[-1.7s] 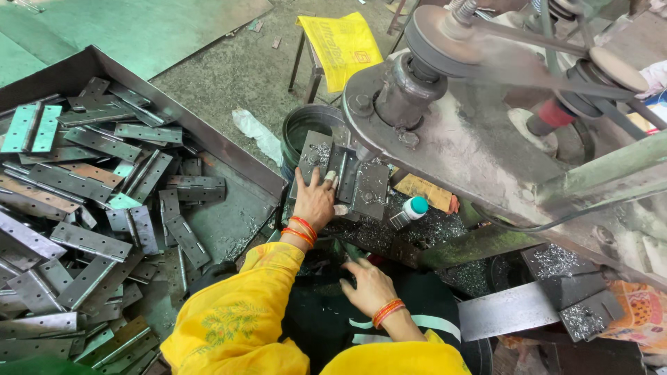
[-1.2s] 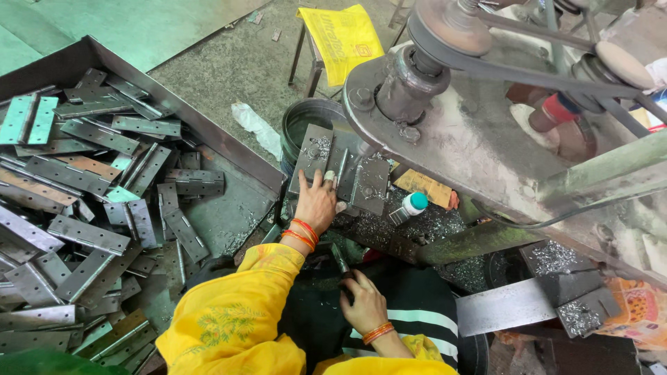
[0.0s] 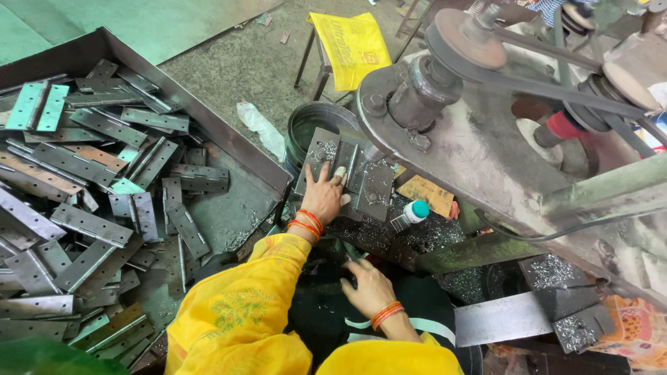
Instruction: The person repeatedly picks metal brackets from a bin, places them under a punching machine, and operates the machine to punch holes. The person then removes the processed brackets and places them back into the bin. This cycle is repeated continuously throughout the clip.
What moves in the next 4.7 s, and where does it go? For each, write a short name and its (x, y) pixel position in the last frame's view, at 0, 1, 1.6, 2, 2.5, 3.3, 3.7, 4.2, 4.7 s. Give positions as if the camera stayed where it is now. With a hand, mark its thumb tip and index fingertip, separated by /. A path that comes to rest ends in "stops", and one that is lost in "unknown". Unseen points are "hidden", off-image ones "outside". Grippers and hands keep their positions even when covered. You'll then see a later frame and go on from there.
dark steel hinge: (349, 167) (355, 156) (353, 156) (354, 157) (355, 155) (343, 192) (344, 197) (356, 203) (346, 205)
metal machine lever handle: (351, 265) (347, 274) (346, 268) (347, 267) (341, 283) (348, 272) stops
left hand: (342, 195)/(341, 179) (343, 183)/(339, 172) (349, 183)/(340, 168) (348, 185)/(342, 164) (346, 182)/(342, 162) (333, 226)/(327, 210) (329, 219)/(335, 200) (335, 200)/(336, 188) (328, 194)/(324, 169)
right hand: (344, 283)/(347, 270) (343, 294)/(342, 282) (341, 291)/(343, 278) (342, 293)/(342, 281) (336, 308)/(337, 297) (341, 288)/(342, 275) (341, 290)/(343, 277) (371, 238)/(383, 216) (355, 238)/(355, 223)

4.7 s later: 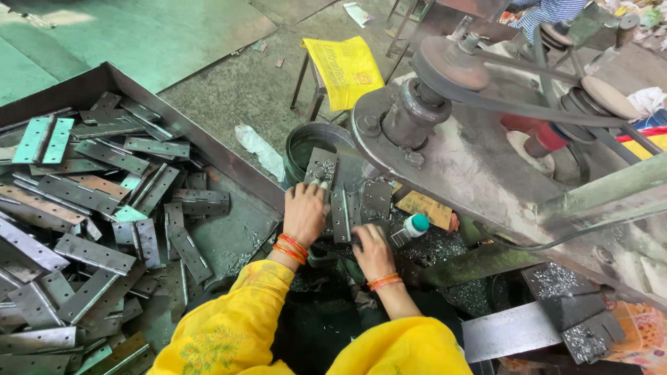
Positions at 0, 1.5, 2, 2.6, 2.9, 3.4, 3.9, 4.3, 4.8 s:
dark steel hinge: (345, 215) (346, 183) (346, 177) (347, 174) (351, 168) (345, 162) stops
bluish steel hinge: (138, 242) (138, 242) (138, 242) (138, 242) (138, 242) (138, 242) (138, 242) (134, 216) (301, 192)
metal machine lever handle: (351, 281) (346, 291) (350, 277) (349, 283) (350, 281) (347, 291) (345, 300) (342, 289) (343, 286)
left hand: (327, 205)/(323, 181) (345, 209)/(339, 190) (346, 203)/(341, 188) (345, 208)/(339, 189) (348, 199)/(342, 180) (330, 193)/(321, 173) (154, 203)/(123, 182) (150, 203)/(154, 200) (286, 183)/(272, 162)
right hand: (356, 247)/(355, 232) (345, 317)/(342, 300) (348, 293)/(349, 279) (344, 302)/(343, 290) (346, 305)/(348, 289) (342, 315)/(341, 296) (343, 308)/(343, 294) (337, 306)/(338, 293) (334, 308)/(336, 293)

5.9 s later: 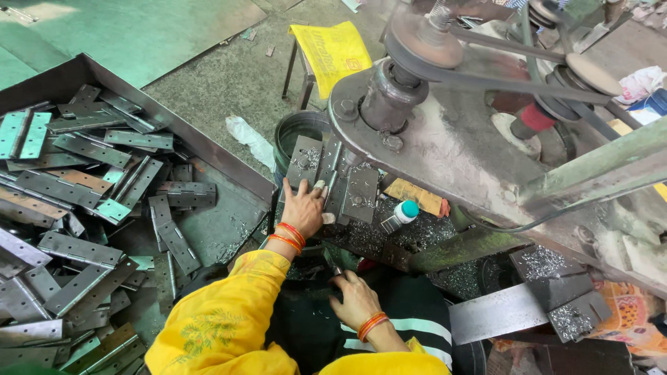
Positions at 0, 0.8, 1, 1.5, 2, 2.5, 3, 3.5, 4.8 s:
bluish steel hinge: (329, 191) (330, 180) (330, 174) (331, 174) (331, 171) (334, 167) (337, 163) (337, 167) (334, 159)
metal machine lever handle: (338, 274) (339, 265) (339, 268) (338, 276) (340, 268) (340, 272) (339, 281) (341, 269) (342, 261)
left hand: (321, 211)/(321, 192) (326, 208)/(319, 194) (328, 198)/(323, 186) (329, 197)/(323, 186) (328, 195)/(324, 181) (333, 190)/(329, 173) (332, 189)/(332, 171) (334, 198)/(329, 177) (332, 179)/(326, 172)
right hand: (330, 299)/(332, 282) (336, 289)/(336, 277) (335, 290)/(335, 273) (336, 298)/(335, 286) (335, 287)/(334, 277) (334, 292)/(334, 282) (336, 308)/(335, 288) (337, 292)/(337, 280) (334, 278)/(338, 263)

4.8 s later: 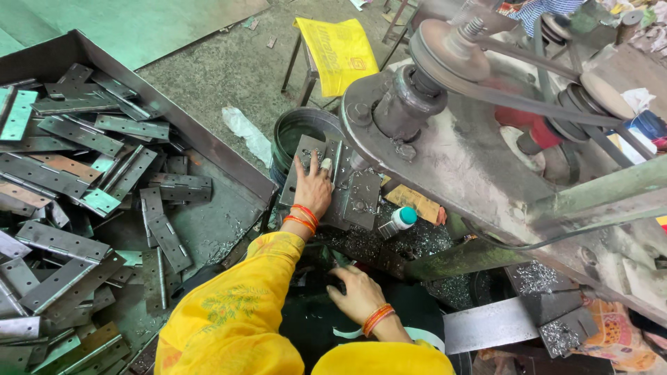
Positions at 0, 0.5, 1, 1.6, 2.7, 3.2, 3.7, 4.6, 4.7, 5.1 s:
bluish steel hinge: (336, 165) (338, 164) (344, 160) (330, 185) (339, 224) (329, 216) (324, 204) (328, 198) (328, 197) (329, 191)
metal machine lever handle: (337, 271) (339, 269) (331, 290) (334, 279) (338, 284) (338, 284) (333, 274) (331, 280) (327, 289) (330, 283)
left hand: (332, 184)/(325, 177) (332, 182)/(328, 168) (338, 179)/(333, 164) (326, 213)/(315, 202) (310, 213)/(312, 199) (312, 205)/(305, 179) (322, 235)/(318, 202) (322, 226)/(319, 203) (323, 225)/(321, 200) (325, 219)/(321, 197)
right hand: (329, 289)/(332, 273) (330, 294)/(333, 280) (328, 319)/(330, 308) (327, 290)/(330, 279) (354, 252)/(365, 232) (343, 244)/(346, 233) (328, 285)/(331, 260) (325, 303)/(329, 288) (321, 318)/(324, 302) (324, 311)/(325, 295)

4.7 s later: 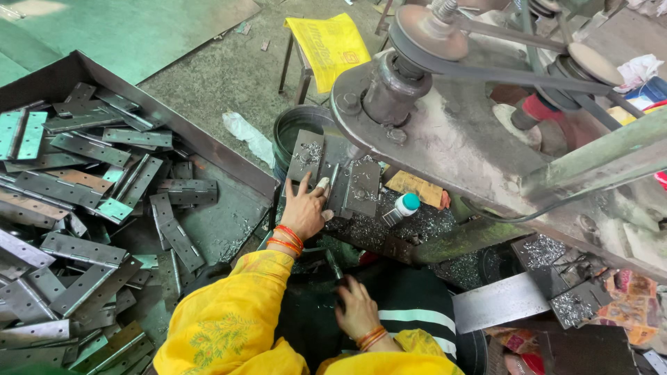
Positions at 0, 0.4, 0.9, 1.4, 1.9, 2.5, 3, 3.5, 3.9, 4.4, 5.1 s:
bluish steel hinge: (330, 186) (331, 181) (334, 174) (336, 163) (336, 160) (343, 150) (341, 157) stops
metal machine lever handle: (339, 276) (341, 270) (340, 282) (344, 265) (343, 273) (342, 279) (336, 268) (335, 245) (341, 244) (344, 247) (355, 253)
left hand: (329, 214)/(325, 190) (330, 208)/(325, 187) (333, 194)/(326, 179) (337, 184)/(331, 173) (337, 195)/(329, 176) (339, 182)/(329, 164) (288, 210)/(280, 185) (232, 285)/(207, 255) (221, 286)/(195, 258) (213, 284)/(187, 257) outside
right hand: (335, 303)/(336, 288) (337, 297)/(336, 281) (335, 304)/(335, 295) (339, 284)/(341, 271) (338, 296)/(336, 286) (338, 301)/(338, 292) (337, 283)/(336, 273) (341, 266)/(342, 259) (344, 265)/(346, 255) (347, 270)/(348, 254) (351, 273)/(352, 257)

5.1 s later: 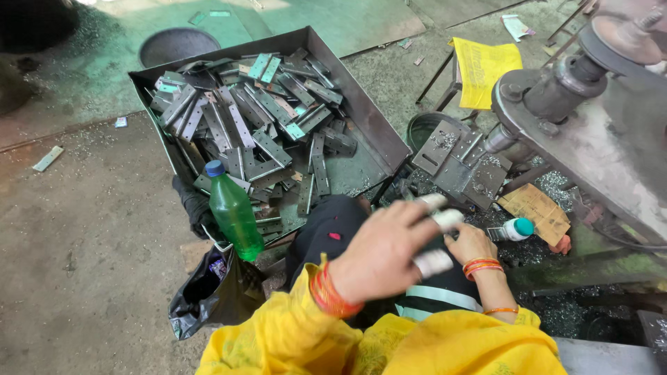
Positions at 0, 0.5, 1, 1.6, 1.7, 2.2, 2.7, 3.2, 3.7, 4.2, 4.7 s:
gray steel hinge: (310, 195) (310, 195) (310, 195) (314, 195) (314, 196) (304, 194) (378, 156) (445, 175) (450, 170) (450, 165) (452, 164)
metal machine lever handle: (450, 230) (453, 227) (455, 231) (452, 231) (453, 235) (445, 233) (441, 229) (436, 230) (432, 234) (436, 231) (426, 248)
left hand: (436, 265)/(443, 221) (438, 299)/(467, 274) (390, 245)/(416, 214) (316, 210)/(309, 187) (315, 210)/(305, 186) (305, 202)/(295, 176) (375, 160)/(367, 132) (438, 191)/(436, 174) (439, 194)/(441, 173) (441, 189)/(443, 169) (443, 186)/(442, 171)
right hand: (446, 238)/(449, 228) (450, 235)/(452, 223) (452, 237)/(454, 226) (449, 242)/(451, 235) (449, 243)/(452, 237) (442, 238)/(444, 234) (433, 233)/(438, 227) (431, 238)/(438, 229) (422, 252)/(427, 245) (427, 241)/(432, 234) (417, 266)/(417, 253)

